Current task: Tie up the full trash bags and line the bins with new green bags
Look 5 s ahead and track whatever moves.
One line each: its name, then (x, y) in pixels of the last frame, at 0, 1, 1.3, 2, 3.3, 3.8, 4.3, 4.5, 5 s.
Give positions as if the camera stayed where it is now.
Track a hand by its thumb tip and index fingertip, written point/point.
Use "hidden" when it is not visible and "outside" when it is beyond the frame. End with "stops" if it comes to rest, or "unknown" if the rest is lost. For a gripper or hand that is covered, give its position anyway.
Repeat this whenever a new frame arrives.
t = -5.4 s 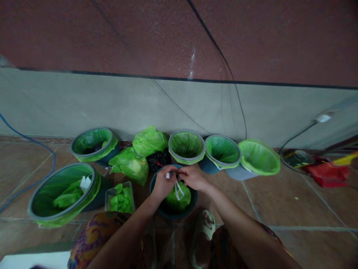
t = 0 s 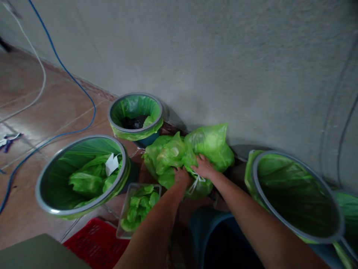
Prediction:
full green trash bag with white drawstring: (180, 163) (171, 167) (167, 164) (160, 179) stops
new green bin liner: (140, 207) (140, 207) (140, 207) (140, 207) (139, 208) (156, 203) (275, 231) hidden hidden
left hand: (191, 177)/(187, 169) (182, 195)/(174, 181) (180, 193)/(172, 182) (157, 227)/(158, 213) (142, 220)/(130, 207) (133, 224)/(126, 211) (142, 221)/(135, 206) (202, 249)/(195, 195) unknown
right hand: (193, 166)/(196, 154) (179, 167)/(173, 156) (173, 168)/(170, 157) (164, 202)/(162, 195) (148, 201)/(148, 201) (201, 185)/(208, 191) outside unknown

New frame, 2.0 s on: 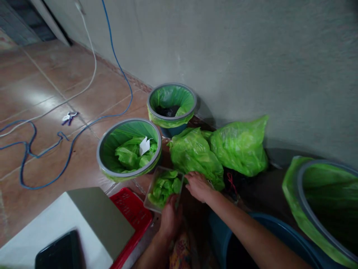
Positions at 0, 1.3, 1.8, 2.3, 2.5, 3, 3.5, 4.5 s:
new green bin liner: (165, 188) (164, 186) (189, 181) (338, 221) hidden hidden hidden hidden
left hand: (178, 206)/(180, 195) (164, 197)/(154, 184) (156, 199)/(150, 187) (167, 197)/(161, 184) (251, 219)/(241, 176) unknown
right hand: (187, 186)/(184, 180) (175, 180)/(174, 181) (243, 171)/(247, 179) unknown

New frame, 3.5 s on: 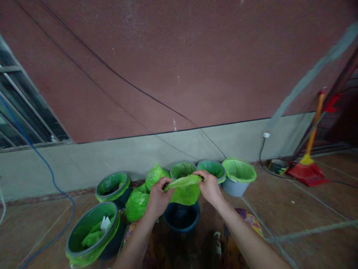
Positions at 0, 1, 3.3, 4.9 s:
new green bin liner: (185, 190) (192, 180) (196, 193) (215, 168)
left hand: (173, 189)/(174, 187) (148, 188)/(149, 185) (159, 191)/(161, 189) (163, 183)/(162, 171)
right hand: (199, 179)/(192, 176) (235, 183)/(230, 177) (219, 171)/(216, 174) (282, 188)/(276, 179)

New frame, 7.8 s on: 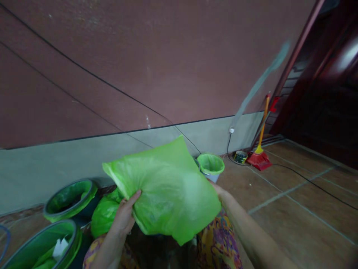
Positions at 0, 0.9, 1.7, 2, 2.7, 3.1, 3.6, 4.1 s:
new green bin liner: (168, 191) (157, 217) (153, 219) (154, 219) (155, 214) (156, 215) (157, 219) (159, 218)
left hand: (142, 192)/(143, 190) (142, 213)/(142, 216) (151, 212)/(152, 215) (154, 212)/(153, 214) (146, 216)/(147, 214) (130, 231)/(131, 229) (145, 204)/(143, 198) (139, 200)/(142, 199)
right hand: (198, 179)/(194, 179) (160, 222)/(159, 204) unknown

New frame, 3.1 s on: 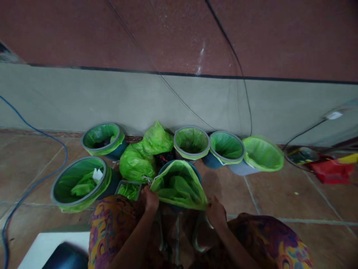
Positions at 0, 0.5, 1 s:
left hand: (151, 192)/(152, 189) (170, 174)/(168, 165) (163, 165)/(165, 164)
right hand: (210, 203)/(206, 198) (190, 170)/(193, 165) (199, 169)/(197, 167)

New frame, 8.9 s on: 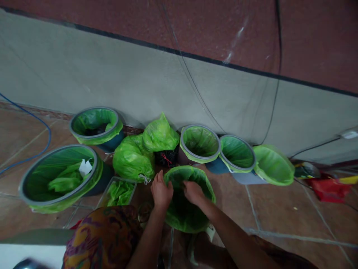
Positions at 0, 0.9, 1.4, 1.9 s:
left hand: (168, 182)/(162, 170) (173, 174)/(171, 172) (189, 165)/(185, 158) (183, 169)/(183, 169)

